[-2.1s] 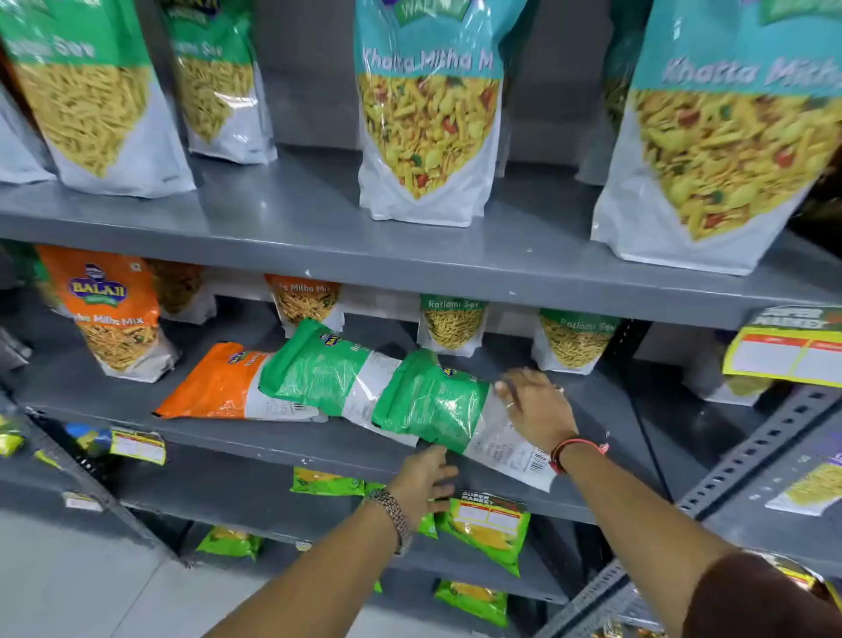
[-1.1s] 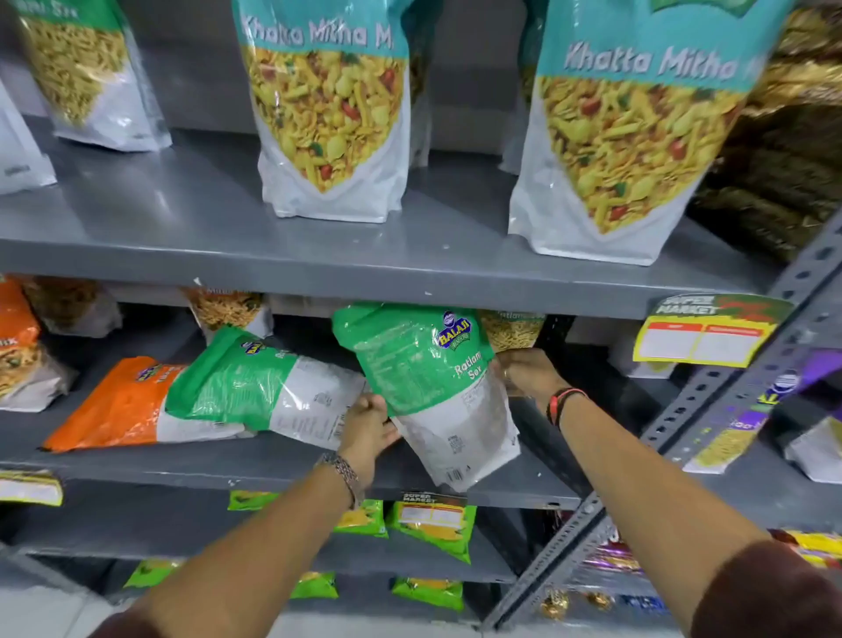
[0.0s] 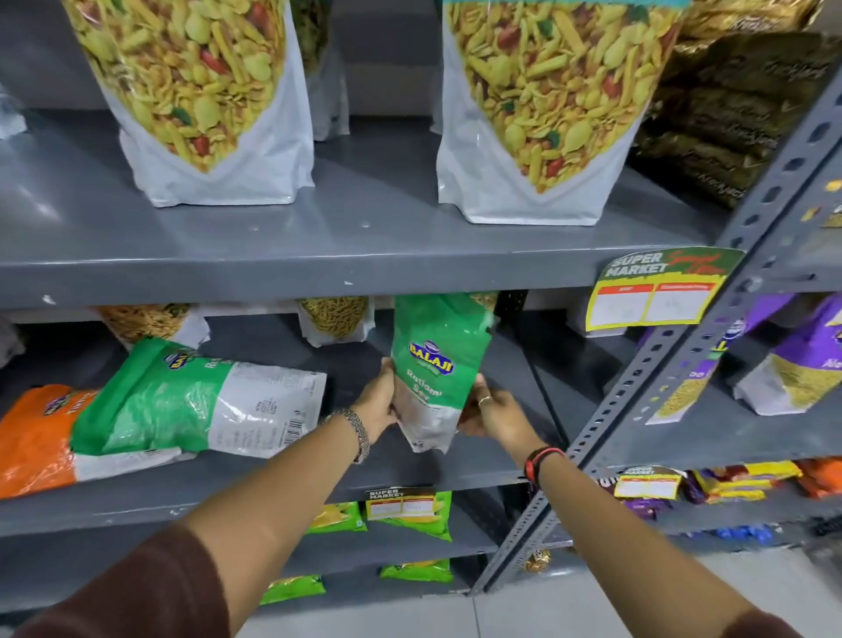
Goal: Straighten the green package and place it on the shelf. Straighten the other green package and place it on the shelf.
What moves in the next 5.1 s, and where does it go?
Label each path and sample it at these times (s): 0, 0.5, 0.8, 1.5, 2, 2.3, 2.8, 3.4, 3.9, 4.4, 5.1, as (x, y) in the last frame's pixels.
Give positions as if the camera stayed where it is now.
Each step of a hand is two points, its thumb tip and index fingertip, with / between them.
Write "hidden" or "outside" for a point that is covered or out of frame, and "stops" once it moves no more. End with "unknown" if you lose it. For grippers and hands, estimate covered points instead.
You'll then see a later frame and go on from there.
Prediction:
green Balaji Ratlami Sev package: (437, 368) (435, 370) (435, 365) (475, 358) stops
green Balaji Ratlami Sev package: (204, 404) (204, 404) (204, 404) (204, 404) (223, 404) (236, 401) (249, 386) (283, 366) (287, 379) (292, 377) (284, 364)
left hand: (391, 353)/(412, 369) (393, 413)/(398, 427) (407, 405)/(423, 412) (376, 368)/(396, 383) (236, 458)/(257, 467) (214, 429)/(233, 445) (198, 413)/(190, 421) (213, 364)/(228, 367) (254, 355)/(294, 379) (245, 403)/(267, 424) (222, 351)/(272, 368)
right hand: (473, 377)/(460, 407) (498, 339)/(474, 358) (488, 320)/(445, 348) (489, 414)/(472, 414) (310, 384)/(312, 382) (249, 342)/(267, 355) (322, 366)/(305, 368) (347, 366)/(327, 369) (326, 396)/(299, 430) (357, 352)/(350, 367) (373, 359)/(350, 376)

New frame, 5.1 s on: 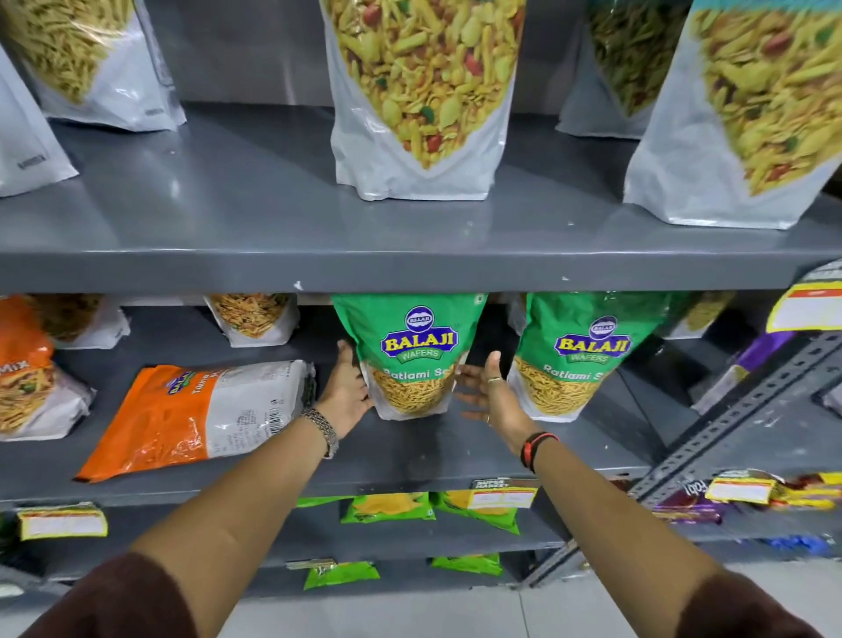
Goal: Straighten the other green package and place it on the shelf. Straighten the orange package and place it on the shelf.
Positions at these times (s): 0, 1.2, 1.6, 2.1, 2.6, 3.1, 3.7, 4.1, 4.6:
orange Balaji Tikha Mitha Mix package: (197, 417) (206, 411) (187, 388) (207, 360) (239, 364) (220, 374) (220, 368) (252, 356) (260, 346)
left hand: (347, 339)/(381, 357) (170, 457)/(178, 460) (126, 423)/(141, 414) (121, 330)/(138, 341) (178, 373)/(210, 399) (187, 354)/(222, 375) (166, 387)/(218, 386) (173, 346)/(234, 345) (90, 421)/(115, 425)
right hand: (492, 353)/(458, 368) (247, 347)/(264, 358) (268, 361)/(254, 371) (287, 375)/(277, 372) (294, 356)/(274, 382) (227, 394)/(220, 420) (260, 312)/(240, 331) (320, 351)/(309, 353) (218, 419)/(207, 422)

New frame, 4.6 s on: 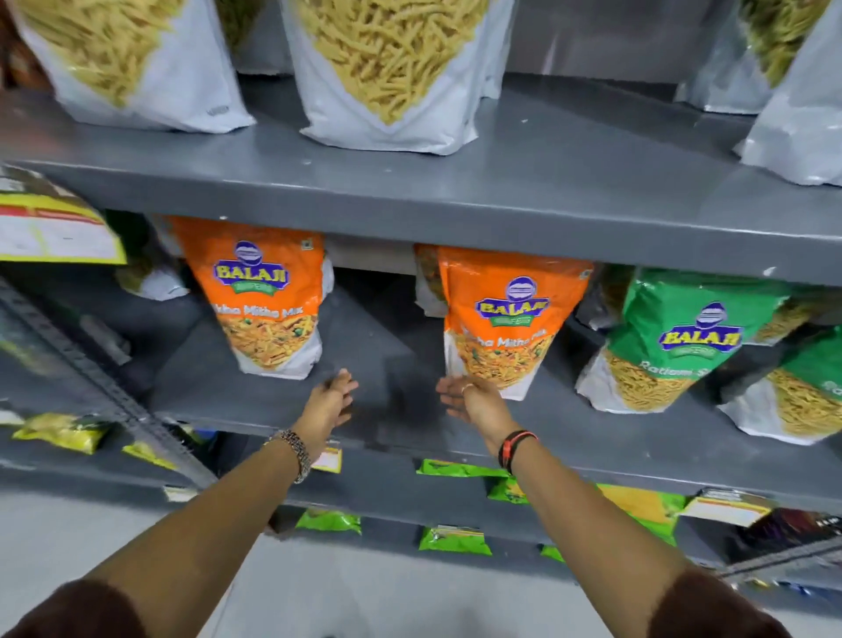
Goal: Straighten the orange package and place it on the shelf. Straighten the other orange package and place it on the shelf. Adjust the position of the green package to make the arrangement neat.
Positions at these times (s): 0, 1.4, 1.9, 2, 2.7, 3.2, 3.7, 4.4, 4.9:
green Balaji Ratlami Sev package: (678, 341) (678, 341) (678, 341) (678, 341) (678, 341) (678, 341) (669, 337) (693, 344) (697, 345)
orange Balaji Tikha Mitha Mix package: (507, 320) (507, 320) (507, 320) (503, 320) (458, 324) (448, 322) stops
left hand: (347, 371)/(352, 377) (254, 384)/(243, 364) (455, 382)/(436, 350) (472, 381)/(454, 347) (430, 379)/(417, 342) (434, 414)/(424, 395) (631, 386)/(590, 343) (651, 350)/(624, 332) (611, 338)/(613, 338)
right hand: (457, 386)/(439, 386) (362, 388)/(383, 372) (518, 381)/(545, 360) (517, 374)/(544, 345) (467, 372)/(499, 348) (564, 426)/(576, 412) (686, 396)/(704, 356) (736, 370)/(732, 354) (751, 364)/(742, 354)

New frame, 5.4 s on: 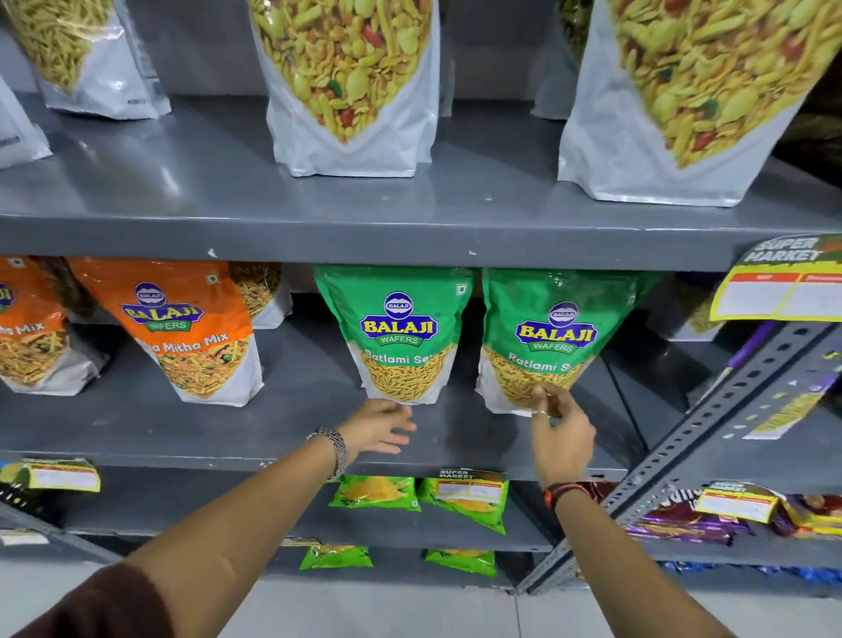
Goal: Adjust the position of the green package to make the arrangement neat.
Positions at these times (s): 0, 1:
green Balaji Ratlami Sev package: (550, 339) (584, 345)
left hand: (411, 409)/(409, 415) (546, 421)/(531, 366)
right hand: (542, 390)/(538, 387) (619, 369)/(616, 360)

